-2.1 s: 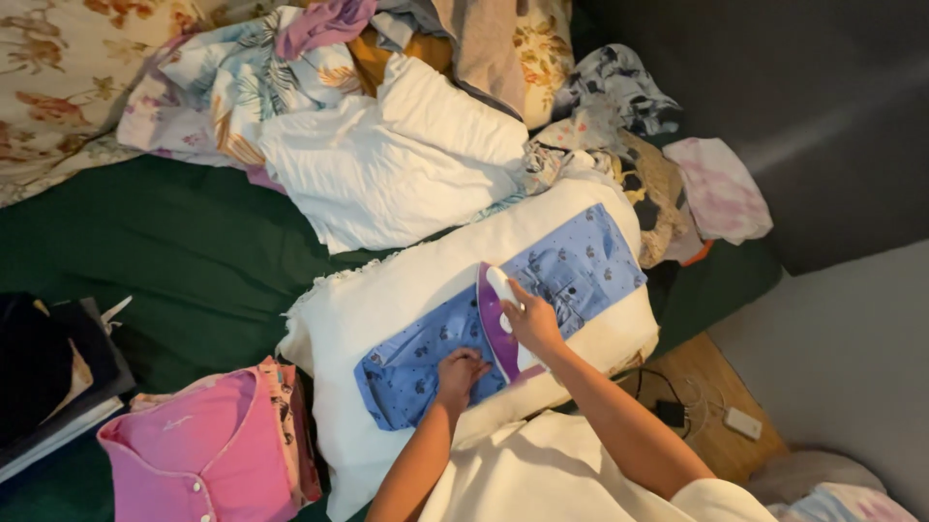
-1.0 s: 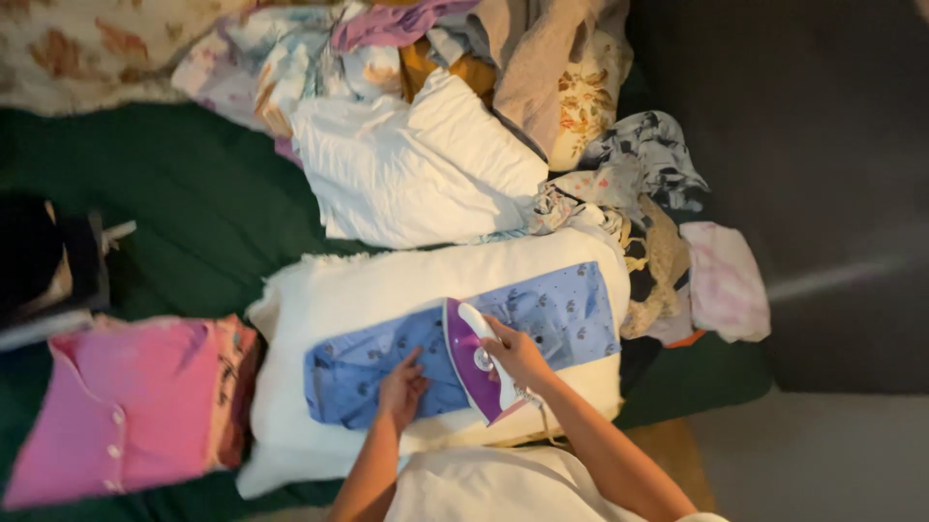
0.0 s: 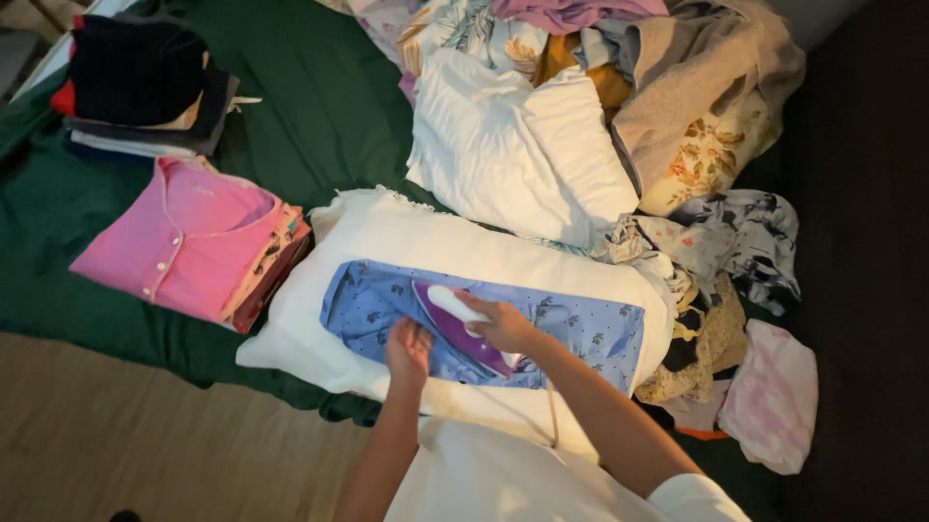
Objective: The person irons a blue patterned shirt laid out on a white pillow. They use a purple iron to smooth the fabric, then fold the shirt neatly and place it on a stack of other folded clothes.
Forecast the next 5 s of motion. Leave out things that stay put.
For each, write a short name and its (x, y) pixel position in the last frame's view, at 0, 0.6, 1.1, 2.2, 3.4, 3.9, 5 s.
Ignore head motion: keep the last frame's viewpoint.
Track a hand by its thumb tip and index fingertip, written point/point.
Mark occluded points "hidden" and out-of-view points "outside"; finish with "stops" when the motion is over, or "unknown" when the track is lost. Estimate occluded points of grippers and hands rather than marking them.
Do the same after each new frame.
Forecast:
purple and white iron: (463, 326) (434, 317) (430, 306) (406, 277) (394, 275) (389, 275) (417, 308)
blue patterned shirt: (508, 312) (508, 312) (508, 312) (508, 312) (508, 312) (508, 312) (489, 314)
left hand: (398, 320)/(406, 317) (378, 278)/(391, 297) (361, 259)/(387, 278) (363, 227)/(383, 258) (347, 229)/(388, 253) (343, 230)/(385, 256) (373, 255)/(358, 266)
right hand: (468, 324)/(458, 294) (444, 320)/(439, 301) (428, 304)/(433, 282) (402, 273)/(409, 256) (393, 274)/(400, 255) (390, 275)/(393, 250) (415, 315)/(417, 289)

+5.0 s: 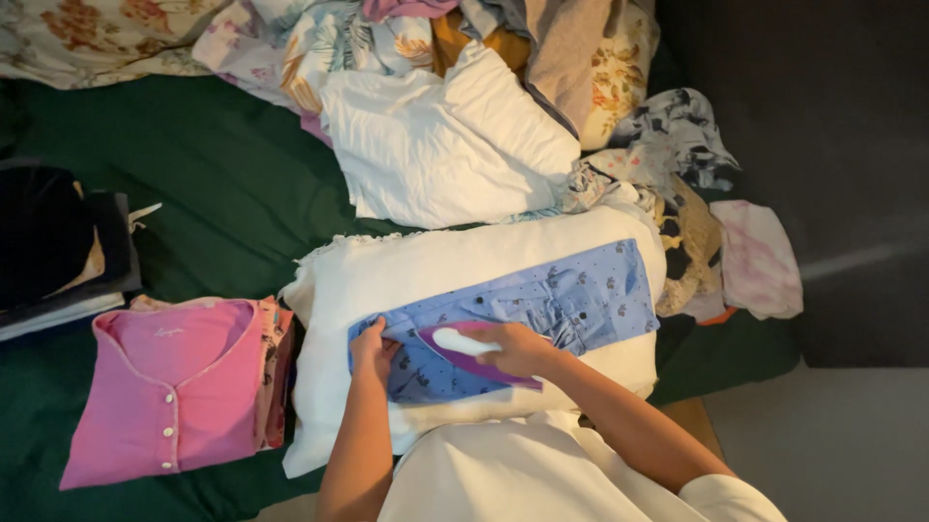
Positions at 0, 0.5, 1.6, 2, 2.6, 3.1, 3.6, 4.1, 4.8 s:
purple and white iron: (475, 352) (616, 376) (610, 292) (591, 276) (668, 279) (661, 267) (538, 297) (554, 306) (509, 317)
blue patterned shirt: (508, 310) (492, 323) (496, 315) stops
left hand: (380, 315)/(368, 331) (366, 308)/(360, 334) (588, 334)/(567, 301) (596, 334)/(556, 301) (595, 338)/(572, 296) (586, 349)/(565, 306) (545, 358)/(508, 317) (514, 338)/(498, 316) (462, 299)/(448, 291)
right hand: (478, 359)/(464, 334) (622, 362)/(614, 337) (604, 292)/(595, 264) (581, 268)/(574, 245) (677, 282)/(682, 252) (666, 272)/(674, 240) (527, 293)/(524, 266) (553, 300)/(542, 272) (525, 319)/(507, 309)

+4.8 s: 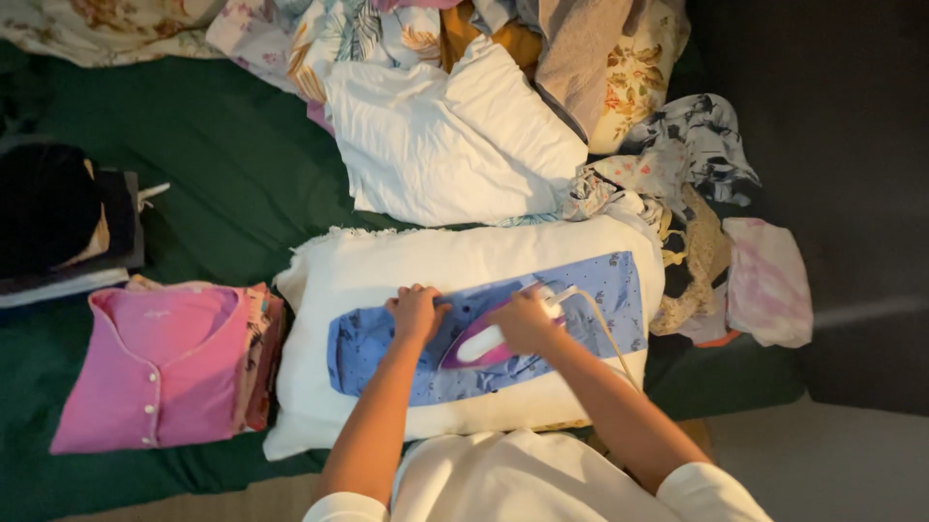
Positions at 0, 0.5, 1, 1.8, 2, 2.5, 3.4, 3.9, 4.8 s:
purple and white iron: (498, 332) (482, 336) (480, 343) (466, 338) (436, 335) (430, 331) (393, 325) (382, 328) (566, 376)
blue patterned shirt: (473, 316) (473, 316) (473, 316) (497, 307) (501, 311) (506, 306) (504, 316) (503, 318) (492, 326)
left hand: (452, 309)/(439, 300) (415, 318)/(402, 301) (389, 323)/(379, 307) (352, 319)/(350, 315) (349, 327)/(353, 323) (337, 316)/(361, 316) (346, 323)/(368, 327) (347, 322)/(370, 327) (377, 320)/(347, 296)
right hand: (513, 335)/(496, 324) (496, 324)/(490, 333) (490, 330)/(489, 340) (487, 341)/(485, 330) (446, 340)/(447, 324) (436, 332)/(436, 298) (392, 325)/(391, 286) (382, 331)/(382, 290) (574, 383)/(570, 336)

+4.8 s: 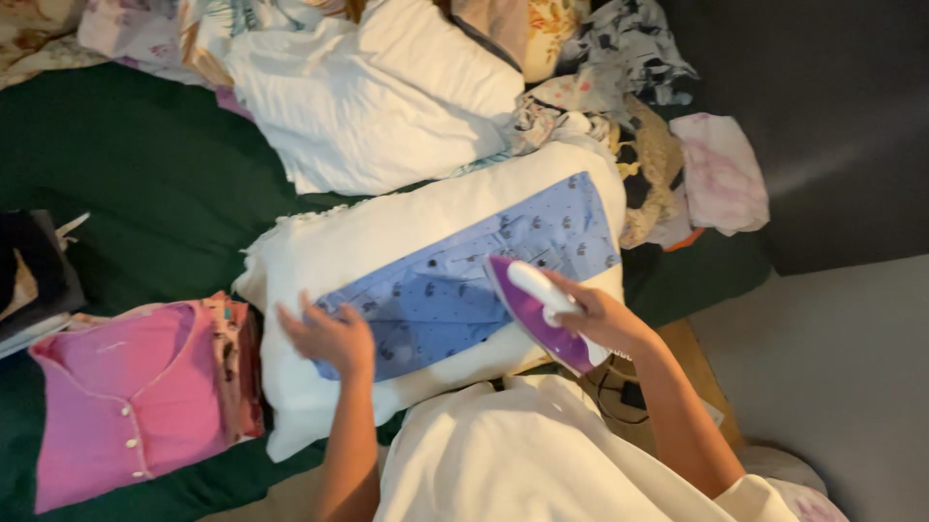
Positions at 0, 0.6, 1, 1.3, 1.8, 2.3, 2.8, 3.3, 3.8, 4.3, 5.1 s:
purple and white iron: (543, 313) (580, 230) (650, 183) (738, 148) (694, 174) (702, 186) stops
blue patterned shirt: (464, 283) (464, 283) (464, 283) (464, 283) (464, 283) (464, 283) (468, 294) (447, 304) (435, 312) (432, 304) (439, 306)
left hand: (345, 305)/(305, 290) (530, 300)/(503, 269) (531, 298)/(503, 270) (528, 302)/(500, 274) (524, 294)/(499, 263) (570, 274)/(539, 245) (568, 274)/(540, 252) (496, 235)/(505, 238) (498, 256)/(492, 263) (495, 250)/(488, 259) (519, 269)/(477, 257)
right hand: (553, 318)/(540, 273) (587, 234)/(589, 201) (652, 179)/(667, 154) (743, 142)/(770, 112) (658, 209)/(654, 190) (587, 236)/(596, 225) (590, 227)/(583, 228) (552, 274)/(523, 230) (542, 272)/(526, 252) (507, 233)/(505, 213) (528, 285)/(527, 245)

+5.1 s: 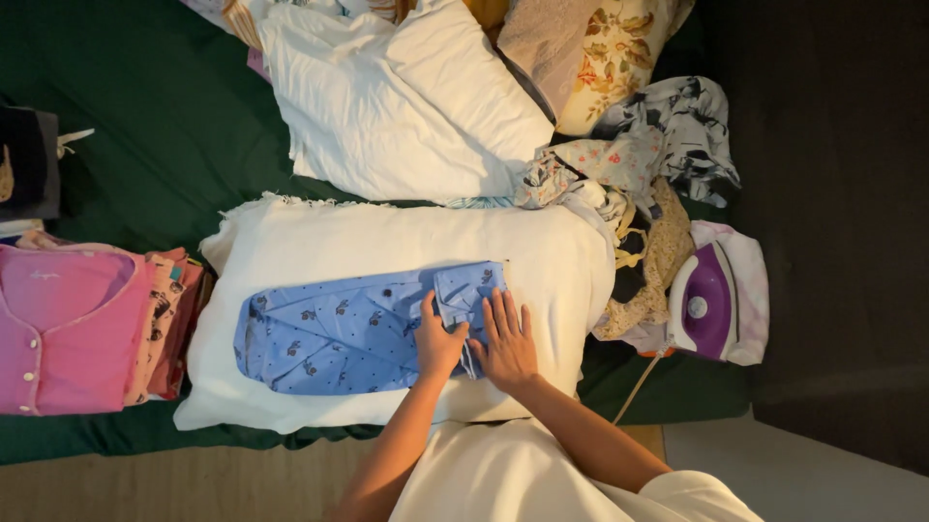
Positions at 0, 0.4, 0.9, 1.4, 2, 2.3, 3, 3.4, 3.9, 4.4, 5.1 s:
purple and white iron: (704, 302) (704, 302) (704, 302) (704, 302) (704, 302) (714, 295) (651, 345) (523, 325) (513, 292) (529, 329) (557, 360)
blue patterned shirt: (372, 331) (374, 328) (380, 326) (392, 316) stops
left hand: (465, 323)/(431, 294) (490, 277)/(477, 260) (511, 268)/(499, 269) (532, 313)/(538, 292) (521, 317)/(506, 281) (522, 329)/(500, 288) (507, 344)/(487, 285) (498, 359)/(479, 287) (498, 358)/(480, 290) (499, 362)/(480, 293) (489, 360)/(471, 307)
right hand: (470, 342)/(485, 301) (467, 357)/(485, 314) (461, 367)/(486, 321) (471, 383)/(470, 352) (676, 311)/(696, 296) (666, 306)/(689, 295) (656, 351)/(674, 326) (527, 325)/(535, 288) (512, 284)/(521, 255) (537, 335)/(546, 299) (561, 364)/(563, 319)

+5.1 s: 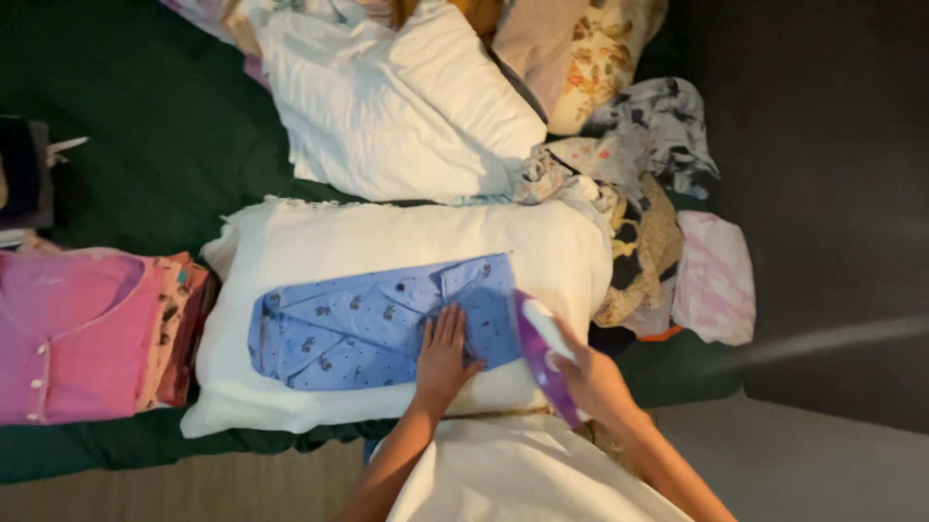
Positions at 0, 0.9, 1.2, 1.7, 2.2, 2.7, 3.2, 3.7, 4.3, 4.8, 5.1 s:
purple and white iron: (550, 355) (460, 316) (456, 325) (439, 312) (418, 310) (407, 365) (300, 323) (274, 317) (257, 322) (255, 368) (335, 340)
left hand: (482, 362)/(463, 312) (452, 374)/(421, 320) (455, 365)/(419, 321) (427, 365)/(395, 306) (413, 364)/(386, 302) (313, 310)/(278, 281) (276, 304)/(293, 308) (256, 310)/(298, 309) (248, 312)/(301, 312) (252, 306)/(292, 309) (253, 311)/(267, 312)
right hand: (554, 360)/(553, 317) (462, 304)/(467, 273) (458, 309)/(465, 278) (447, 300)/(457, 267) (438, 295)/(449, 265) (450, 374)/(451, 327) (338, 331)/(336, 291) (307, 325)/(311, 291) (299, 332)/(292, 298) (314, 387)/(302, 354) (405, 342)/(402, 302)

